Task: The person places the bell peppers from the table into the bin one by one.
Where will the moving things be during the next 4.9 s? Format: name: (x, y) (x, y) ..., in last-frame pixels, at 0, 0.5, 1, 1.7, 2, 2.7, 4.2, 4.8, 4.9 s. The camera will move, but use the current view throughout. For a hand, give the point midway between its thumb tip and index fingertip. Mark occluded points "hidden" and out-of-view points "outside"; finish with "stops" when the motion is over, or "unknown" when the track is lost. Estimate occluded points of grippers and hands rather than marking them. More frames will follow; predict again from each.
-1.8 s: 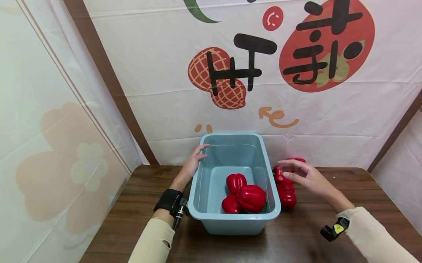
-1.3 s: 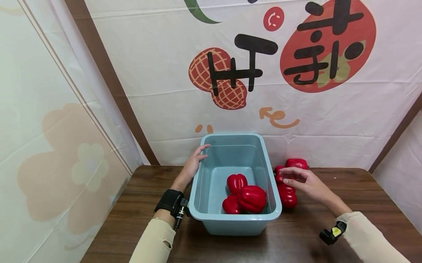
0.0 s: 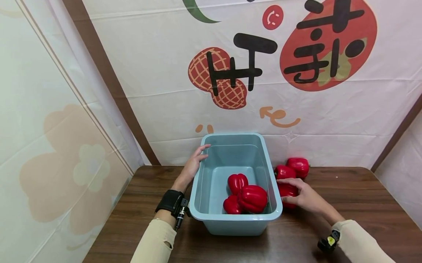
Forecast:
right hand: (271, 190) (270, 193) (273, 191) (274, 191) (273, 191) (273, 192) (273, 188) (276, 184) (276, 183)

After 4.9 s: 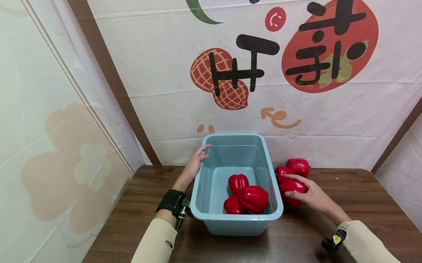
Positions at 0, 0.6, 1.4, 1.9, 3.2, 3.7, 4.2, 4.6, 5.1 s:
red bell pepper: (293, 191) (293, 190) (294, 187) (296, 184) (300, 173) (301, 168) (299, 162) (296, 158) (292, 154)
right hand: (277, 184) (277, 182) (278, 180) (280, 177) (285, 166) (285, 161) (284, 155) (281, 151) (277, 148)

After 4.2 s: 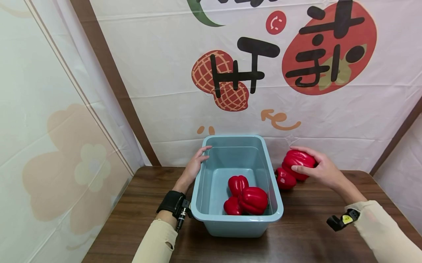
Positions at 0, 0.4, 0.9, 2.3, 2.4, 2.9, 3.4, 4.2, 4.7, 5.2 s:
red bell pepper: (299, 164) (296, 159) (292, 156) (275, 148) (273, 148) (267, 149) (260, 151) (254, 156) (253, 158) (252, 160)
right hand: (284, 156) (281, 153) (277, 149) (260, 143) (258, 142) (251, 144) (244, 146) (238, 152) (238, 153) (236, 156)

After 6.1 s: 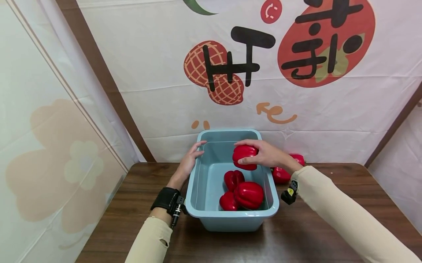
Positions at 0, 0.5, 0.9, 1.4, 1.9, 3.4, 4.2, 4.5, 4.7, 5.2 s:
red bell pepper: (246, 157) (245, 159) (245, 160) (245, 161) (244, 162) (236, 167) stops

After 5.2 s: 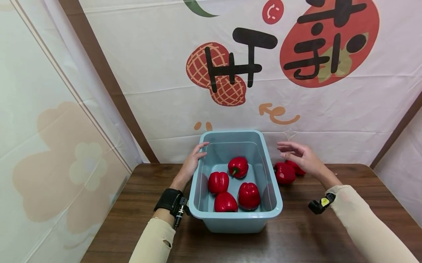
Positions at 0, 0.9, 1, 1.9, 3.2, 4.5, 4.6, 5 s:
right hand: (271, 149) (271, 161) (271, 161) (270, 167) (271, 168) stops

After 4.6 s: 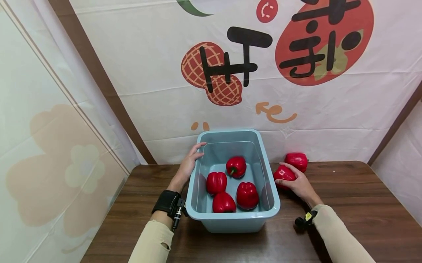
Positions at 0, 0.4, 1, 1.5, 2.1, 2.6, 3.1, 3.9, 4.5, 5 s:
red bell pepper: (285, 175) (285, 176) (285, 175) (285, 175) (285, 172) (286, 169) (286, 166) (288, 162) (288, 158) (288, 155)
right hand: (270, 170) (270, 170) (269, 170) (269, 169) (270, 166) (271, 164) (272, 161) (274, 155) (273, 151) (272, 148)

